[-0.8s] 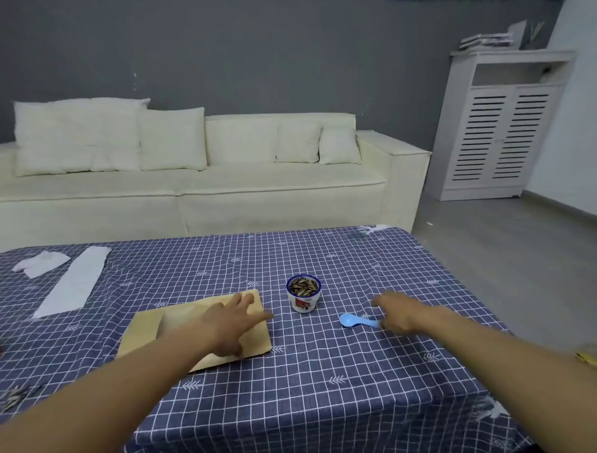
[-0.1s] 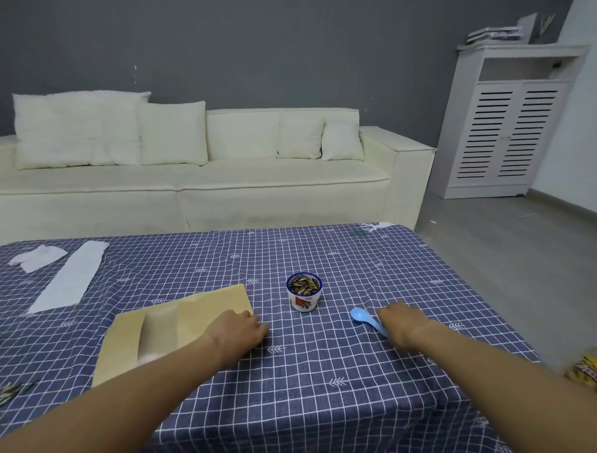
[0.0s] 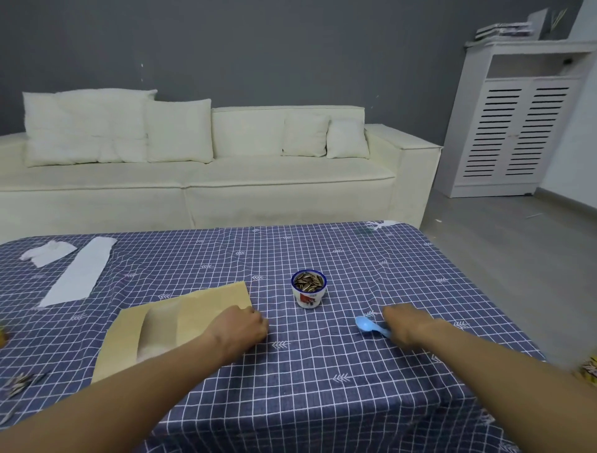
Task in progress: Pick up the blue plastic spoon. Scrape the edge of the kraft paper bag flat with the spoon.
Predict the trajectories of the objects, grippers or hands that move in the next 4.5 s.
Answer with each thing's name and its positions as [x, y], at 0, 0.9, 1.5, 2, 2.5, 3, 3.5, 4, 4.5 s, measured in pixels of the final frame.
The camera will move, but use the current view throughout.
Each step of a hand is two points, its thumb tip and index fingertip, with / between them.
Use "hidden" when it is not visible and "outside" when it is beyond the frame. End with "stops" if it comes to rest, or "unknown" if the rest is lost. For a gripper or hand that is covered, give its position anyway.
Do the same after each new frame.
blue plastic spoon: [372, 326] [302, 283] [292, 287] [277, 290] [270, 278] [285, 277] [280, 274] [290, 268] [293, 263]
kraft paper bag: [177, 329] [188, 331] [198, 355] [199, 346] [196, 371] [209, 370] [213, 368] [214, 369] [212, 362]
left hand: [242, 330]/[260, 317] [244, 341]/[267, 335] [253, 374]/[271, 375] [286, 356]/[291, 353] [284, 357]/[266, 256] [295, 340]/[273, 249] [290, 338]/[263, 252] [294, 354]/[284, 257] [284, 348]/[272, 267]
right hand: [389, 332]/[387, 325] [295, 300]/[289, 307] [285, 304]/[280, 305] [269, 309]/[267, 315] [264, 295]/[259, 301] [273, 294]/[262, 302] [270, 292]/[259, 296] [275, 281]/[261, 284] [277, 274]/[269, 279]

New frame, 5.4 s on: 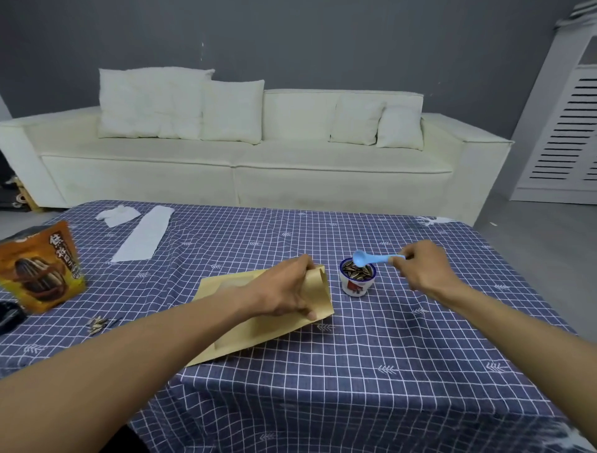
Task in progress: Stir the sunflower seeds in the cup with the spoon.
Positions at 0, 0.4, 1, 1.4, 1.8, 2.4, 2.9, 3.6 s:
blue plastic spoon: [377, 259] [377, 256] [376, 272] [379, 274] [382, 272] [369, 262] [381, 260] [408, 291]
kraft paper bag: [254, 322] [259, 321] [276, 310] [271, 304] [261, 303] [262, 302] [260, 302] [275, 314]
left hand: [318, 316]/[316, 272] [320, 319]/[321, 274] [335, 306]/[331, 264] [328, 302]/[323, 258] [319, 299]/[315, 256] [321, 295]/[312, 253] [322, 291]/[308, 247] [315, 260]/[274, 239]
right hand: [393, 257]/[400, 271] [390, 246]/[397, 265] [392, 270]/[396, 270] [396, 277]/[394, 274] [400, 276]/[396, 275] [386, 261]/[388, 263] [406, 264]/[407, 265] [431, 306]/[427, 302]

